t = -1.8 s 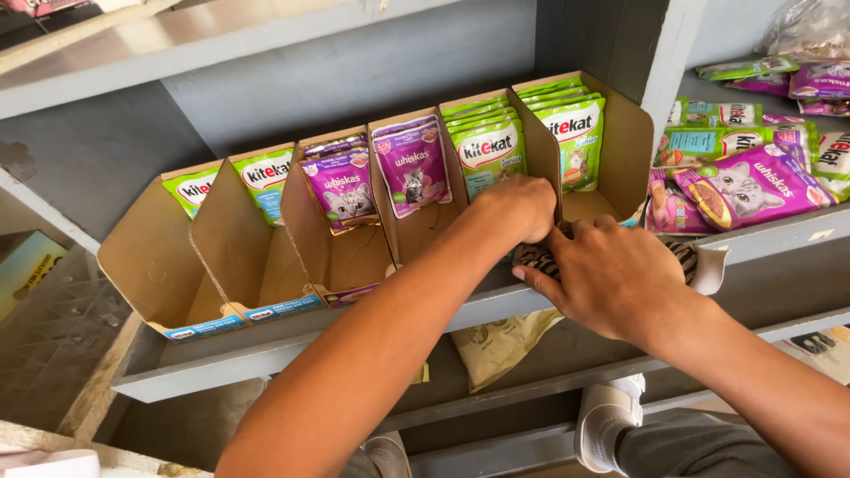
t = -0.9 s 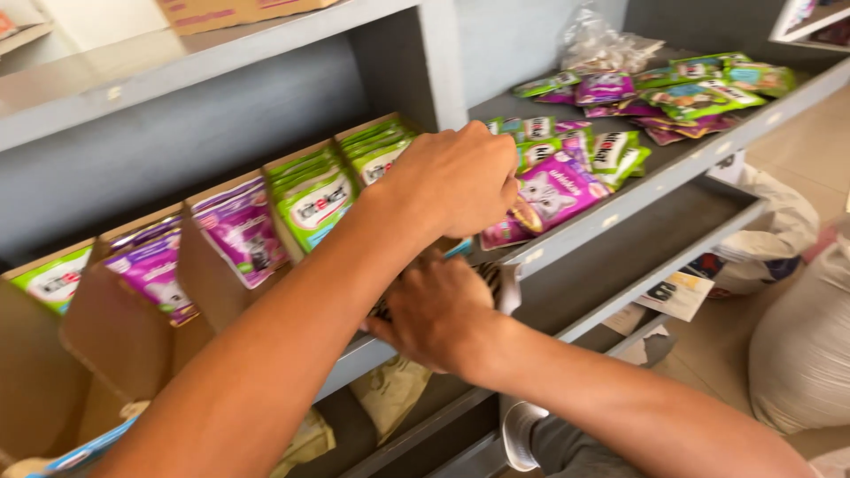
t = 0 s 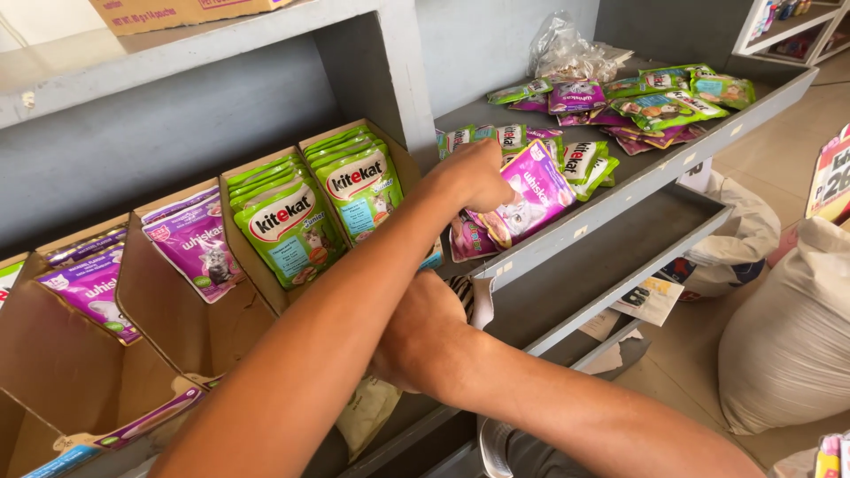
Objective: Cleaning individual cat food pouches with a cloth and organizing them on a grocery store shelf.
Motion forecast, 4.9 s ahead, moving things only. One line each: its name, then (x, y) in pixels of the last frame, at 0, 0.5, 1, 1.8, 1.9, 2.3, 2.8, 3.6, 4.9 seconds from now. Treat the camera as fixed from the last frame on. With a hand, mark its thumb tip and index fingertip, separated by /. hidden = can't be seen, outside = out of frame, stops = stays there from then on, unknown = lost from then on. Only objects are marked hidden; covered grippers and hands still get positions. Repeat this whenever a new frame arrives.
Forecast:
purple Whiskas cat food pouch: (523, 194) (220, 221) (159, 331) (130, 365) (140, 382) (157, 383) (146, 388) (147, 378) (153, 383)
black and white striped cloth: (458, 299) (375, 311) (166, 396) (204, 372) (208, 330) (201, 338) (195, 357) (232, 330) (220, 331)
left hand: (507, 201)/(493, 185) (234, 226)/(242, 175) (163, 342)/(165, 279) (66, 360)/(193, 303) (70, 365)/(189, 308) (79, 368)/(208, 290) (79, 369)/(183, 298) (72, 364)/(201, 288) (82, 366)/(203, 290)
right hand: (345, 333)/(385, 326) (352, 333)/(344, 290) (177, 466)/(146, 411) (235, 451)/(138, 376) (224, 396)/(156, 308) (215, 399)/(141, 315) (228, 426)/(133, 350) (234, 390)/(186, 305) (219, 386)/(166, 296)

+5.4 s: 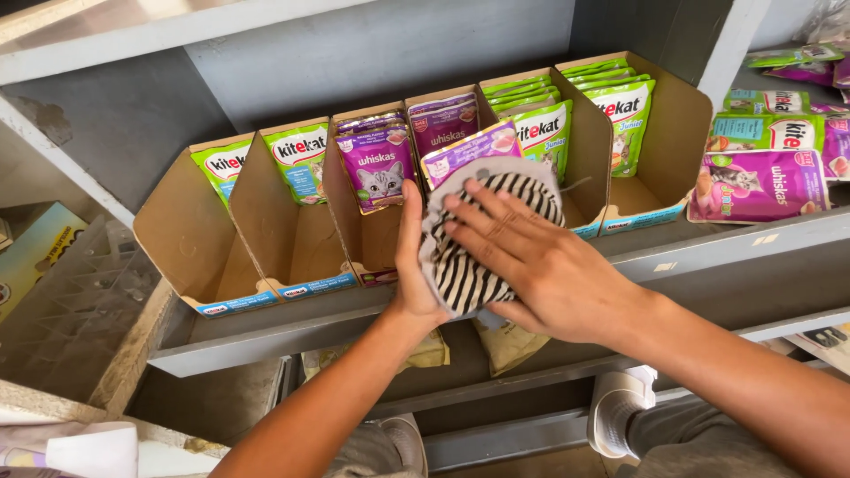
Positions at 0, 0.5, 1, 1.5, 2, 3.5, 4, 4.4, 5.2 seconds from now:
purple Whiskas cat food pouch: (481, 194) (500, 213) (476, 197) (484, 206) (494, 206) (475, 198) (467, 186) (473, 183) (466, 185)
black and white striped cloth: (490, 234) (528, 191) (487, 248) (520, 210) (493, 236) (514, 210) (493, 248) (491, 234) (507, 215)
left hand: (406, 192)/(482, 179) (421, 197)/(503, 171) (395, 194)/(480, 194) (405, 197)/(489, 170) (413, 196)/(501, 189) (397, 189)/(487, 162) (390, 195)/(467, 175) (392, 196)/(481, 181) (390, 190)/(475, 168)
right hand: (493, 308)/(452, 224) (504, 247)/(495, 159) (492, 319)/(451, 236) (503, 264)/(495, 181) (500, 308)/(453, 222) (506, 267)/(495, 190) (505, 316)/(461, 242) (506, 301)/(462, 222) (503, 274)/(487, 197)

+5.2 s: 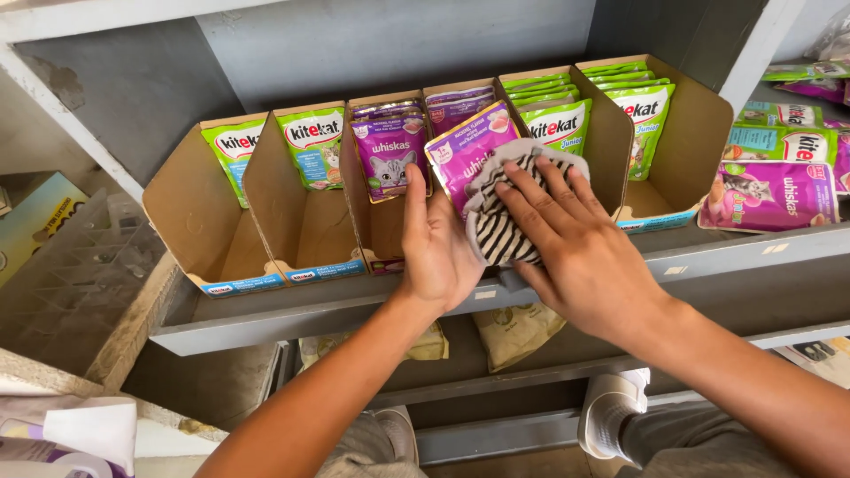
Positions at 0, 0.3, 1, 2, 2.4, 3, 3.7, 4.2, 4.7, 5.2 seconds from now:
purple Whiskas cat food pouch: (485, 173) (472, 169) (468, 169) (472, 171) (453, 169) (456, 168) stops
black and white striped cloth: (525, 206) (503, 226) (504, 226) (499, 241) (507, 245) (509, 261) (513, 257) (526, 253) (521, 257) (535, 243)
left hand: (406, 173)/(495, 155) (396, 179)/(480, 154) (413, 177)/(472, 158) (414, 179)/(478, 157) (406, 176)/(450, 149) stops
right hand: (516, 266)/(505, 186) (512, 286)/(486, 204) (510, 286)/(478, 209) (506, 306)/(468, 227) (504, 305)/(482, 226) (507, 323)/(480, 248) (511, 317)/(485, 238) (509, 308)/(498, 233) (510, 309)/(489, 231) (513, 293)/(506, 214)

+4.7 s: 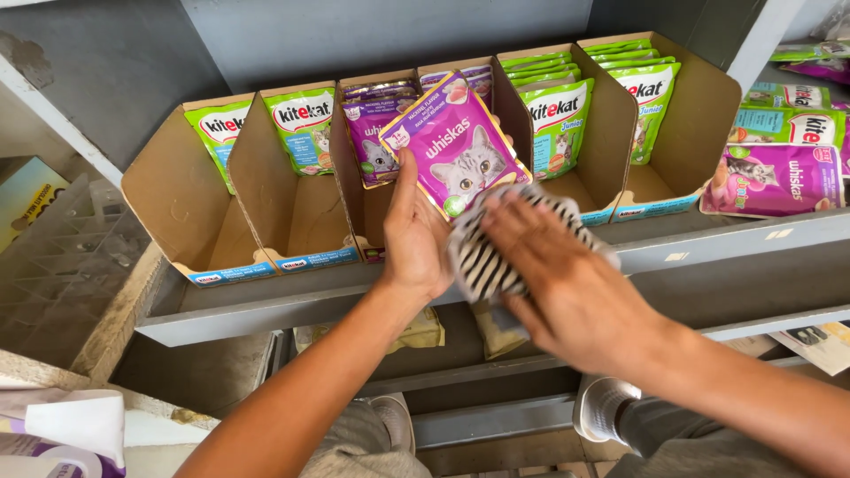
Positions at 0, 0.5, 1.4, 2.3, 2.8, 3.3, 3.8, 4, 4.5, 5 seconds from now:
purple Whiskas cat food pouch: (456, 150) (459, 151) (459, 153) (455, 153) (455, 160) (476, 156) (470, 155) (478, 160) (474, 158) (456, 155)
black and white striped cloth: (521, 243) (535, 229) (517, 259) (534, 230) (540, 206) (497, 225) (496, 217) (510, 210) (497, 239) (527, 210)
left hand: (401, 160)/(450, 132) (403, 158)/(454, 128) (404, 163)/(443, 134) (402, 158)/(453, 126) (401, 158)/(463, 127) (392, 164)/(482, 143) (391, 164)/(478, 158) (401, 167)/(484, 162) (389, 164)/(478, 157) (399, 159)/(454, 127)
right hand: (508, 297)/(488, 217) (512, 281)/(506, 199) (511, 325)/(475, 243) (523, 282)/(502, 201) (545, 252)/(533, 175) (508, 291)/(463, 217) (502, 282)/(466, 202) (503, 274)/(480, 191) (500, 301)/(454, 230) (524, 273)/(499, 191)

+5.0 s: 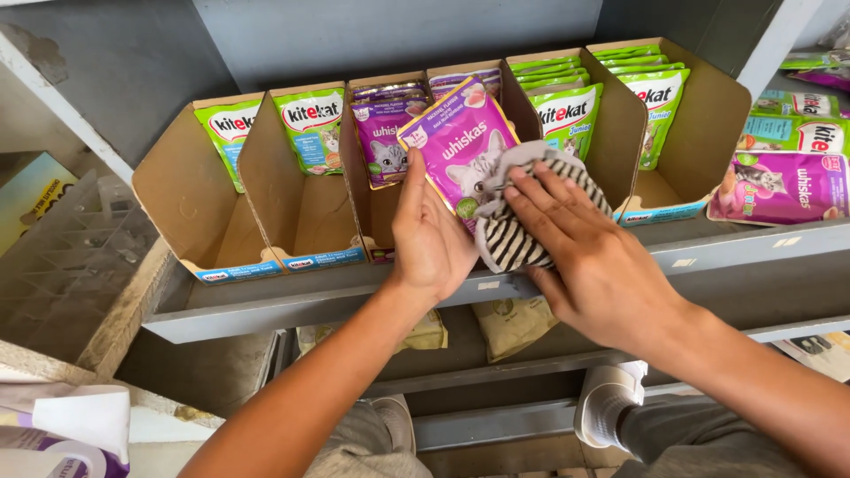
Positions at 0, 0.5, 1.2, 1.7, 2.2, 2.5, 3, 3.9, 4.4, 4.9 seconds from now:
purple Whiskas cat food pouch: (469, 153) (468, 155) (484, 163) (502, 165) (507, 196) (508, 194) (497, 164) (512, 188) (489, 157) (468, 155)
black and white striped cloth: (539, 208) (528, 239) (587, 151) (510, 203) (521, 171) (526, 171) (526, 205) (518, 183) (523, 224) (563, 184)
left hand: (412, 156)/(467, 124) (411, 156)/(459, 129) (409, 151)/(494, 120) (414, 161)/(513, 150) (428, 163)/(519, 141) (424, 161)/(518, 144) (407, 160)/(504, 147) (440, 163)/(512, 143) (403, 154)/(496, 138) (381, 143)/(474, 112)
right hand: (535, 271)/(512, 189) (522, 306)/(490, 224) (580, 216)/(591, 124) (501, 274)/(478, 187) (515, 230)/(501, 141) (514, 229)/(502, 139) (513, 270)/(502, 182) (518, 250)/(495, 158) (526, 292)/(489, 211) (570, 229)/(548, 155)

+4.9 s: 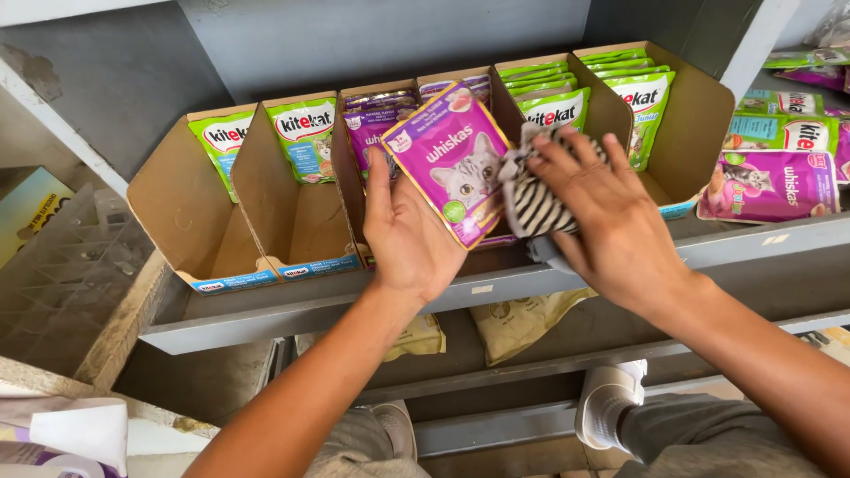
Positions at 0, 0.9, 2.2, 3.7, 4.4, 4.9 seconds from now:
purple Whiskas cat food pouch: (456, 163) (520, 174) (502, 192) (506, 201) (507, 211) (504, 204)
black and white striped cloth: (550, 190) (608, 190) (502, 209) (505, 230) (531, 196) (504, 222)
left hand: (370, 153)/(461, 121) (490, 174)/(470, 109) (415, 169)/(508, 154) (454, 185)/(516, 162) (433, 190)/(517, 146) (425, 178)/(516, 168)
right hand: (559, 234)/(535, 162) (559, 199)/(573, 206) (501, 279)/(472, 187) (514, 286)/(477, 207) (525, 243)/(523, 161) (496, 296)/(467, 204)

